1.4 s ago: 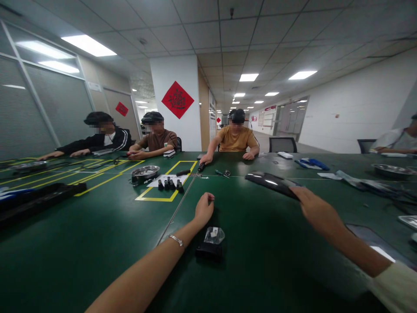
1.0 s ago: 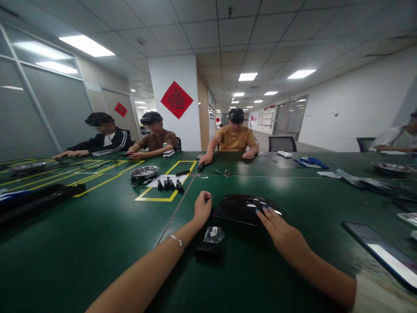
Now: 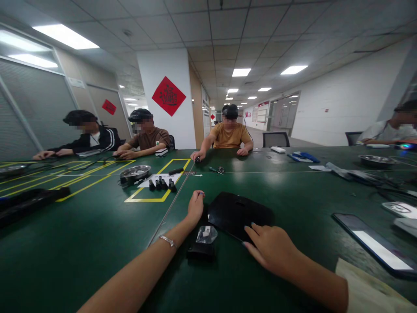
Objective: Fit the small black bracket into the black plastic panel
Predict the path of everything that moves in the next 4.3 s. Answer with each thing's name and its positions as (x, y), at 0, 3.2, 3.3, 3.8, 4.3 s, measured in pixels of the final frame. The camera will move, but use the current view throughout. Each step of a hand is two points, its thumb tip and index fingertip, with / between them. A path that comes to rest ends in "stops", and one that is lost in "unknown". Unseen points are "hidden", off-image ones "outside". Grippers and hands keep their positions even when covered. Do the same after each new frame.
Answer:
right hand: (247, 243)/(246, 229) (276, 214)/(261, 208) (270, 228)/(250, 221) (241, 287)/(223, 261) (207, 268)/(198, 245)

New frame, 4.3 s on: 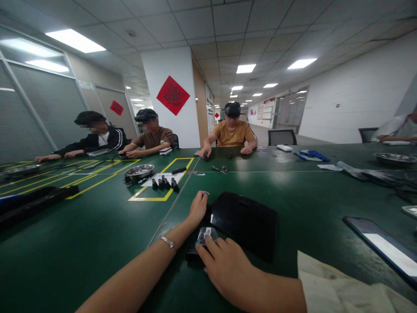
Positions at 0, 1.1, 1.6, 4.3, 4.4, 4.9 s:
small black bracket with metal plate: (201, 246) (243, 195) (241, 199) hidden hidden hidden
left hand: (206, 194)/(208, 196) (206, 194)/(209, 196) (207, 195)/(209, 196) (229, 212)/(228, 218) (224, 207)/(226, 214) (228, 208)/(228, 220)
right hand: (206, 271)/(197, 247) (248, 187)/(244, 183) (246, 194)/(238, 186) unknown

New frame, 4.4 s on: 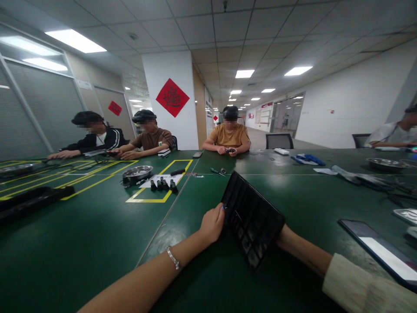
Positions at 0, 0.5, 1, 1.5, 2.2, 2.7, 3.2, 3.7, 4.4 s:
left hand: (224, 209)/(225, 217) (227, 210)/(227, 222) (230, 213)/(227, 223) (231, 214)/(226, 224) (231, 215)/(226, 225) (230, 217)/(227, 222) (231, 214)/(228, 221) (230, 214)/(229, 220) (228, 212)/(227, 221)

